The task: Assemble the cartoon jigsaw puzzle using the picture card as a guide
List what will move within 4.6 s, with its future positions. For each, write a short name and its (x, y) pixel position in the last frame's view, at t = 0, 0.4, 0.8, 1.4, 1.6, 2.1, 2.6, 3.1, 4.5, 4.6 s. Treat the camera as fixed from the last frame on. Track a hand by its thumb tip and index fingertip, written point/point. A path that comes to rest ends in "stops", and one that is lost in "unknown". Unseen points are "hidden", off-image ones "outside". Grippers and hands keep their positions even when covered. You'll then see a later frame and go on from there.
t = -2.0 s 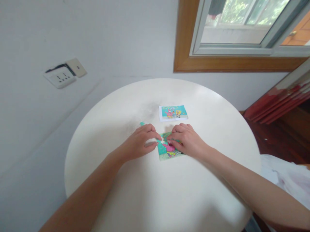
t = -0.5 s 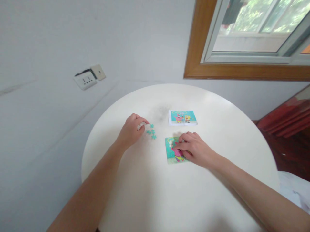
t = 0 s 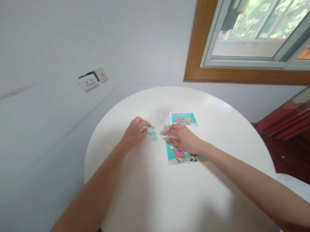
teal jigsaw piece: (154, 133) (154, 133) (155, 133) (163, 131) (170, 134) (171, 141) (171, 142) (173, 143) hidden hidden
left hand: (146, 130)/(151, 128) (145, 131)/(149, 129) (150, 133)/(152, 131) (161, 132)/(160, 134) (168, 138)/(168, 140) (169, 152)/(167, 142) (168, 152)/(166, 142) (168, 152)/(166, 142) (148, 129)/(152, 127) (148, 129)/(152, 128)
right hand: (170, 139)/(164, 136) (158, 134)/(153, 130) (158, 135)/(156, 133) (164, 131)/(163, 131) (171, 135)/(172, 139) (173, 140)/(173, 144) (171, 141)/(171, 142) (178, 140)/(173, 140) (159, 142)/(158, 138) (157, 143)/(156, 138)

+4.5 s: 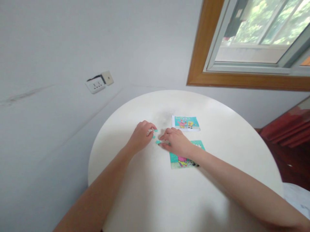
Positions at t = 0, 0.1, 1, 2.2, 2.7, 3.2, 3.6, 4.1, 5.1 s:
teal jigsaw piece: (154, 137) (154, 137) (154, 137) (155, 133) (190, 134) (198, 138) (197, 142) (197, 140) (195, 143)
left hand: (151, 132)/(155, 130) (151, 132)/(155, 130) (148, 130)/(154, 128) (149, 129)/(152, 127) (154, 132)/(158, 130) (179, 156)/(186, 151) (183, 166)/(190, 154) stops
right hand: (161, 145)/(160, 141) (160, 146)/(159, 141) (157, 143)/(157, 137) (160, 136)/(156, 135) (190, 132)/(186, 128) (198, 139)/(198, 137) (195, 142)/(195, 142) (198, 139)/(196, 139) (198, 144)/(193, 145)

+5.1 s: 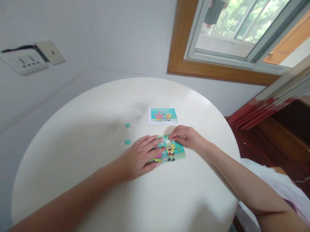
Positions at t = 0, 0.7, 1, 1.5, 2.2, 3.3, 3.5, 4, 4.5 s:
left hand: (158, 164)/(166, 151) (158, 164)/(165, 151) (158, 163)/(166, 151) (158, 163)/(166, 151) (158, 163)/(166, 151) (159, 165)/(165, 151) (160, 169)/(166, 152) (112, 117)/(120, 115) (115, 120)/(123, 117)
right hand: (173, 139)/(168, 140) (172, 139)/(167, 139) (172, 139)/(167, 138) (178, 138)/(175, 138) (175, 141)/(172, 139) (176, 141)/(174, 144) (176, 140)/(173, 142) (138, 147)/(134, 142) (133, 145)/(127, 145)

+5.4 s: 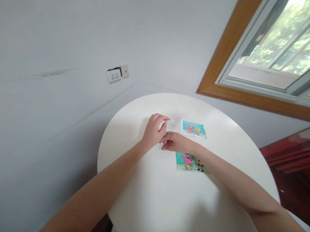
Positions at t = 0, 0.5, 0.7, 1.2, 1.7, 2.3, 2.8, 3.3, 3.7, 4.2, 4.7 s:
teal jigsaw piece: (163, 146) (162, 147) (166, 144) (200, 142) (203, 142) (203, 146) (202, 149) (202, 149) (197, 150) stops
left hand: (165, 123)/(170, 121) (165, 122)/(169, 121) (165, 121)/(170, 120) (174, 131)/(178, 130) (188, 162)/(197, 157) (187, 167)/(198, 160) stops
right hand: (164, 149)/(161, 146) (163, 150)/(165, 149) (167, 145)/(168, 144) (203, 143)/(202, 143) (205, 144)/(204, 144) (204, 145)/(204, 146) (201, 147)/(203, 149) (201, 147)/(203, 150) (198, 150)/(200, 151) stops

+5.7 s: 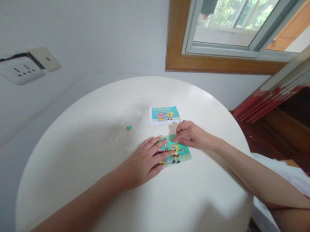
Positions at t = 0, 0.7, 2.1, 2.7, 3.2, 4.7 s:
teal jigsaw piece: (129, 128) (129, 128) (124, 130) (127, 129) (146, 133) (176, 135)
left hand: (161, 164)/(173, 153) (157, 152)/(165, 143) (129, 130)/(124, 128) (128, 128)/(127, 131) (143, 131)/(143, 135) (166, 166)/(178, 154)
right hand: (178, 141)/(174, 142) (178, 137)/(174, 140) (178, 137)/(175, 141) (178, 138)/(174, 142) (171, 138)/(168, 142) (179, 137)/(181, 138)

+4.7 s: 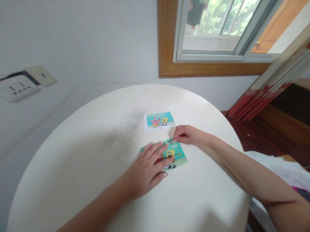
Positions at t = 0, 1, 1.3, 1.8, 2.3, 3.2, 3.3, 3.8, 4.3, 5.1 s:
cartoon jigsaw puzzle: (166, 157) (166, 157) (166, 157) (166, 157) (166, 157) (166, 157) (166, 157) (166, 157) (164, 156) (191, 135)
left hand: (163, 173)/(174, 160) (163, 173)/(174, 159) (164, 173)/(174, 159) (163, 173)/(174, 160) (164, 172)/(174, 159) (164, 172)/(174, 159) (164, 173)/(174, 159) (142, 148)/(151, 137) (131, 141)/(136, 131) (133, 141)/(138, 132)
right hand: (174, 142)/(176, 143) (172, 142)/(176, 144) (174, 143)/(181, 145) (177, 144)/(182, 146) (180, 139)/(176, 139) (177, 140)/(172, 141) (180, 136)/(175, 137) (179, 148)/(172, 134) (154, 202)/(149, 164) (188, 153)/(181, 136)

